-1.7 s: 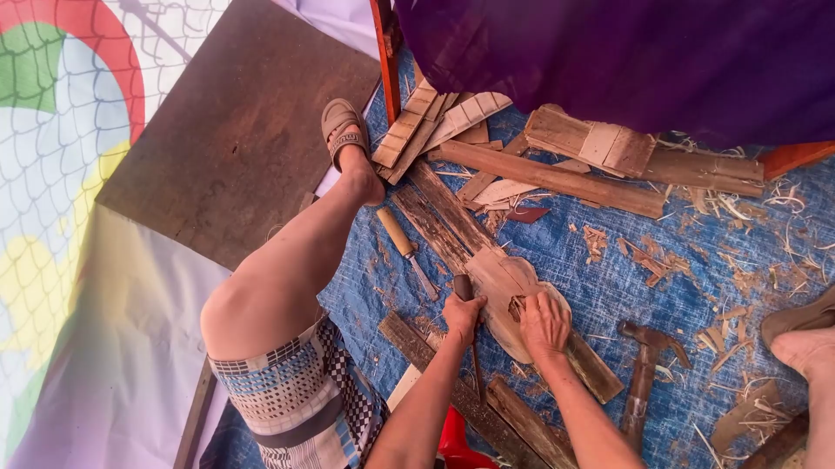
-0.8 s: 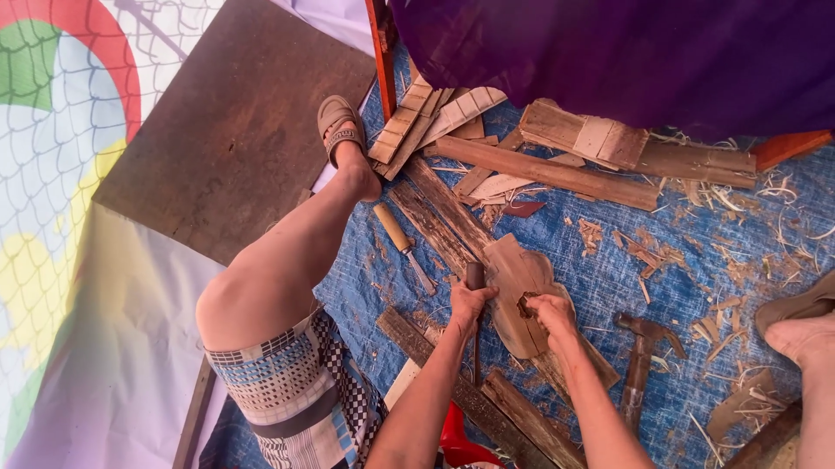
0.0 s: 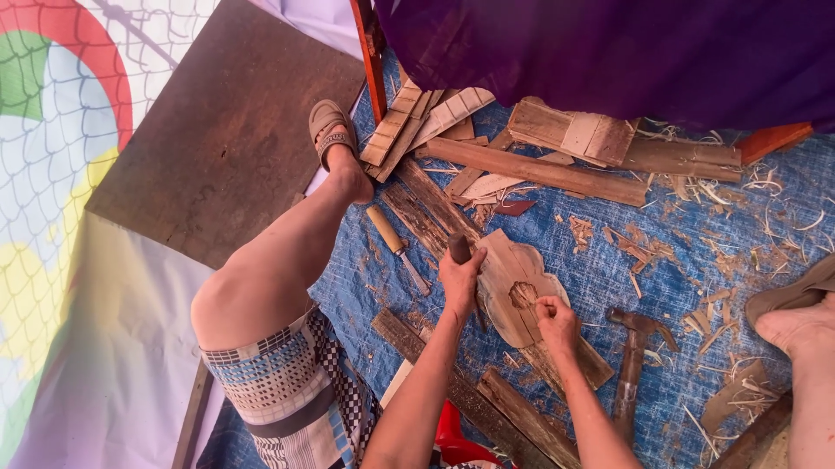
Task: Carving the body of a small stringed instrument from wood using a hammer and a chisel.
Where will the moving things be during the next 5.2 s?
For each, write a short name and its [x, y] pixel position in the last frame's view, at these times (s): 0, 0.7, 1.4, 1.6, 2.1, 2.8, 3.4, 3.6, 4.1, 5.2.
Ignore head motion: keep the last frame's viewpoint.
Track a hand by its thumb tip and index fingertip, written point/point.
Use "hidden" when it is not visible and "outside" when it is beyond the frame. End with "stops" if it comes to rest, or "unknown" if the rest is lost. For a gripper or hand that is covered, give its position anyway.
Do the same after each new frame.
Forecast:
dark-handled chisel: [466, 271] [508, 259] [506, 259] [511, 261] [523, 269] [531, 275] [524, 267] [528, 268] [541, 273] [523, 266]
claw hammer: [631, 365] [631, 365] [625, 362] [632, 361] [638, 358] [686, 356] [692, 352] [682, 353] [689, 364] [683, 339]
guitar-shaped wooden piece with a hole: [518, 289] [533, 304] stops
left hand: [482, 248]/[472, 246] [538, 247]/[521, 257] [535, 247]/[518, 252] [537, 253]/[528, 250] [546, 265]/[534, 264] [554, 269]/[538, 273] [547, 262]/[537, 264] [550, 264]/[539, 264] [562, 273]/[552, 274] [550, 261]/[534, 265]
right hand: [537, 307]/[537, 304] [602, 320]/[602, 317] [608, 327]/[607, 326] [616, 341]/[645, 343] [615, 334]/[634, 324] [600, 296]/[634, 273] [641, 305]/[670, 274] [628, 305]/[656, 278] [628, 310]/[657, 276] [626, 287]/[661, 268]

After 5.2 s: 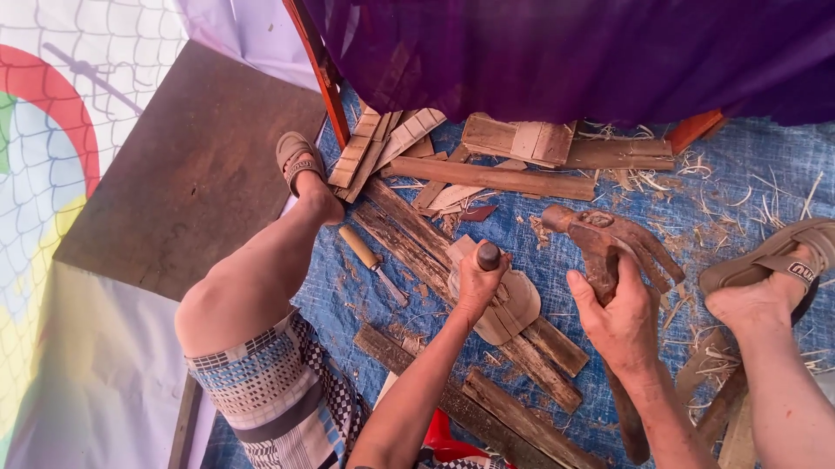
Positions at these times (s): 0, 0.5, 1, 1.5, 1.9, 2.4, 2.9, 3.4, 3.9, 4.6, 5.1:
dark-handled chisel: [489, 264] [501, 269] [479, 262] [453, 281] [430, 281] [437, 287] [441, 302] [444, 293] [406, 321] stops
claw hammer: [607, 302] [584, 354] [604, 315] [571, 339] [572, 354] stops
guitar-shaped wooden piece with a hole: [500, 296] [500, 296] [500, 296] [500, 296] [500, 296] [481, 289] [472, 288] [479, 290] [481, 298] [476, 283] [445, 272]
left hand: [514, 257]/[500, 263] [528, 266]/[512, 265] [498, 249]/[485, 255] [462, 288]/[455, 281] [439, 288]/[431, 283] [445, 289]/[437, 283] [468, 279]/[448, 279] [468, 282]/[455, 275] [473, 265]/[431, 256] [469, 272]/[462, 264] [452, 260]/[448, 253]
right hand: [572, 269]/[602, 249] [531, 298]/[550, 298] [579, 268]/[598, 261] [558, 305]/[566, 302] [581, 305]/[597, 298] [498, 301]/[506, 299] [499, 291]/[498, 297] [499, 292]/[503, 295] [503, 295]/[503, 298] [497, 280]/[502, 284] [499, 266]/[501, 270]

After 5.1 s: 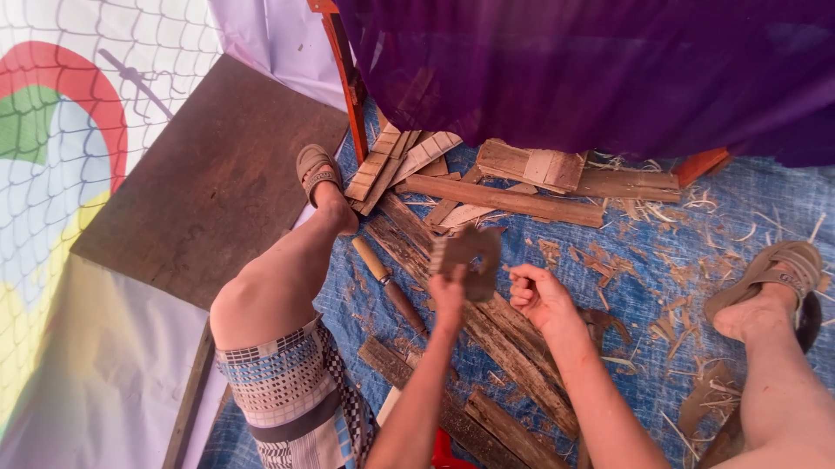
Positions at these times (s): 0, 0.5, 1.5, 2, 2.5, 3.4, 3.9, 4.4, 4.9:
dark-handled chisel: [416, 323] [416, 323] [416, 323] [416, 323] [416, 323] [458, 267] [478, 267] [478, 266] [486, 273]
guitar-shaped wooden piece with a hole: [467, 263] [498, 257] [507, 267] [501, 287] [494, 309] stops
left hand: [466, 263]/[462, 257] [470, 258]/[462, 252] [474, 254]/[468, 252] [471, 267]/[468, 269] [455, 293]/[445, 276] [464, 237]/[435, 223] [495, 251]/[481, 250] [502, 251]/[489, 252] [507, 270]/[498, 268]
right hand: [512, 270]/[513, 275] [533, 262]/[529, 261] [533, 261]/[567, 243] [538, 282]/[548, 270] [537, 319]/[544, 308] [577, 318]/[573, 312] [543, 317]/[549, 299] [540, 311]/[547, 303] [537, 312]/[546, 303]

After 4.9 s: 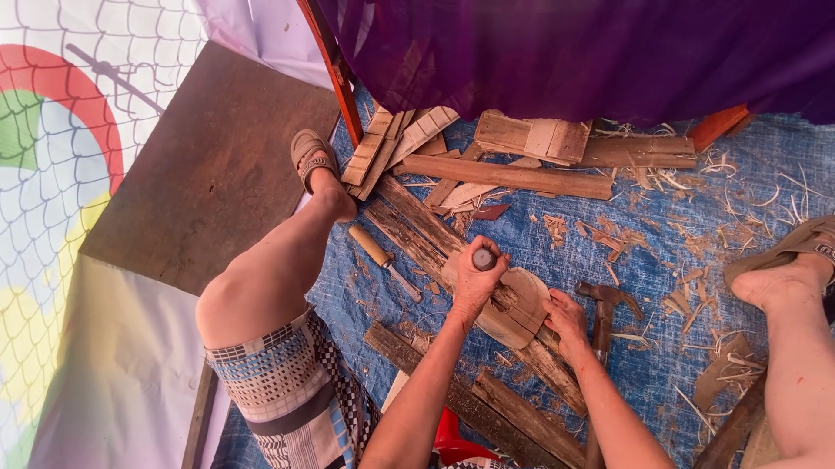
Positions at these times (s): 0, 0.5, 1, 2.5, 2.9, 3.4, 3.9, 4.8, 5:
dark-handled chisel: [485, 266] [488, 263] [488, 263] [509, 265] [522, 265] [526, 271] [529, 268] [515, 252] [506, 231]
claw hammer: [601, 341] [601, 341] [601, 341] [595, 355] [616, 313] [550, 326] [566, 312] [562, 342] [562, 334]
left hand: [509, 259]/[500, 258] [511, 257]/[495, 246] [516, 257]/[504, 258] [537, 264]/[524, 259] [542, 266]/[531, 265] [553, 270]/[542, 264] [553, 269]/[542, 261] [547, 250]/[531, 242] [529, 219]/[518, 218]
right hand: [544, 299]/[554, 289] [545, 301]/[554, 289] [545, 302]/[554, 289] [589, 326]/[606, 324] [619, 265]/[633, 263] [542, 268]/[569, 298] [555, 266]/[569, 284] [539, 322]/[551, 320] [540, 318]/[548, 318]

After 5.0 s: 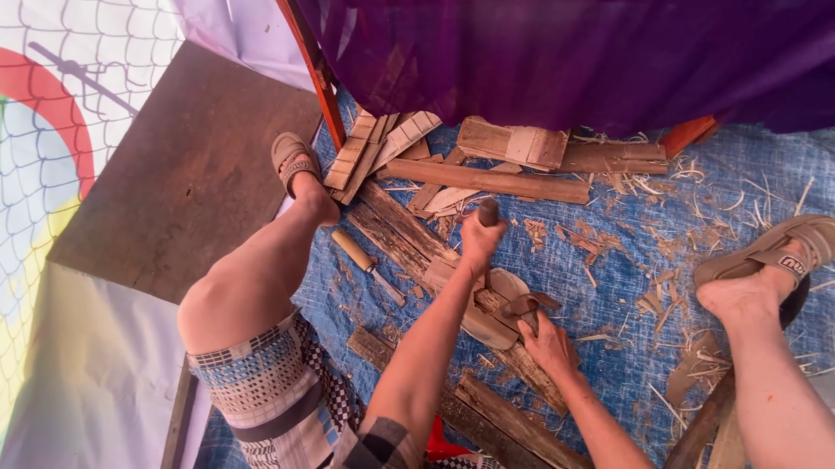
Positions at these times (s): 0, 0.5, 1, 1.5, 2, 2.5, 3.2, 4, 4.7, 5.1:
dark-handled chisel: [488, 237] [432, 261] [460, 264] [462, 270] [456, 270] [431, 301] [431, 324] [451, 282] [451, 282] [442, 281]
claw hammer: [544, 341] [543, 338] [541, 341] [541, 340] [541, 337] [568, 363] [565, 371] [577, 354] stops
guitar-shaped wooden piece with a hole: [481, 301] [481, 301] [481, 301] [481, 301] [481, 301] [481, 301] [481, 301] [508, 303] [500, 301] [500, 301]
left hand: [510, 224]/[499, 223] [414, 230]/[406, 235] [479, 248]/[471, 257] [478, 258]/[470, 265] [474, 255]/[467, 262] [442, 293]/[430, 286] [445, 295]/[431, 286] [471, 281]/[461, 271] [468, 279]/[462, 266] [461, 280]/[450, 270]
right hand: [522, 321]/[530, 321] [522, 321]/[529, 321] [518, 323]/[528, 324] [518, 323]/[527, 326] [521, 319]/[527, 325] [549, 316]/[556, 328] [556, 329]/[574, 339] [512, 310]/[513, 307] [510, 301]/[514, 305] [496, 316]/[498, 310]

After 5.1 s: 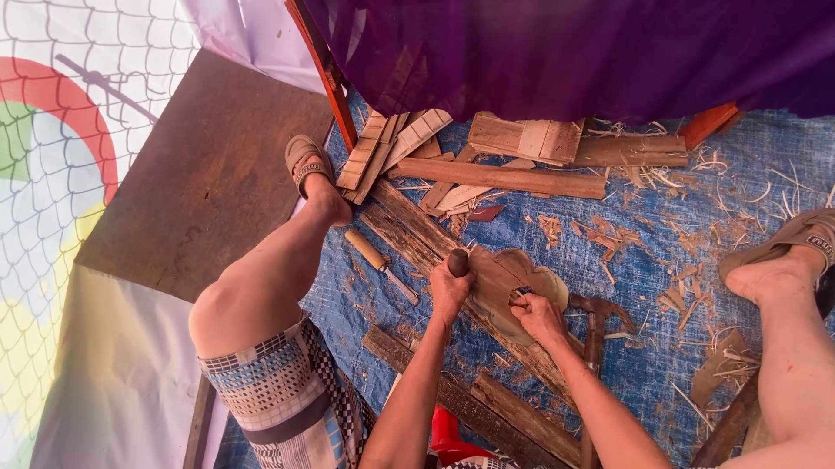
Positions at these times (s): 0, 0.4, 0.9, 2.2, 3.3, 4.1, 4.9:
dark-handled chisel: [458, 275] [456, 266] [494, 245] [497, 261] [504, 267] [515, 271] [521, 275]
claw hammer: [595, 349] [595, 349] [595, 349] [595, 349] [595, 349] [583, 349] [624, 324]
left hand: [476, 274]/[466, 264] [480, 254]/[472, 246] [521, 231]/[510, 234] [524, 249]/[509, 251] [532, 260]/[516, 258] [533, 267]/[530, 260] [538, 272]/[536, 265]
right hand: [512, 311]/[514, 305] [507, 319]/[498, 309] [504, 334]/[493, 313] [530, 316]/[544, 311] [532, 316]/[544, 312] [566, 321]/[588, 326] [601, 280]/[595, 276]

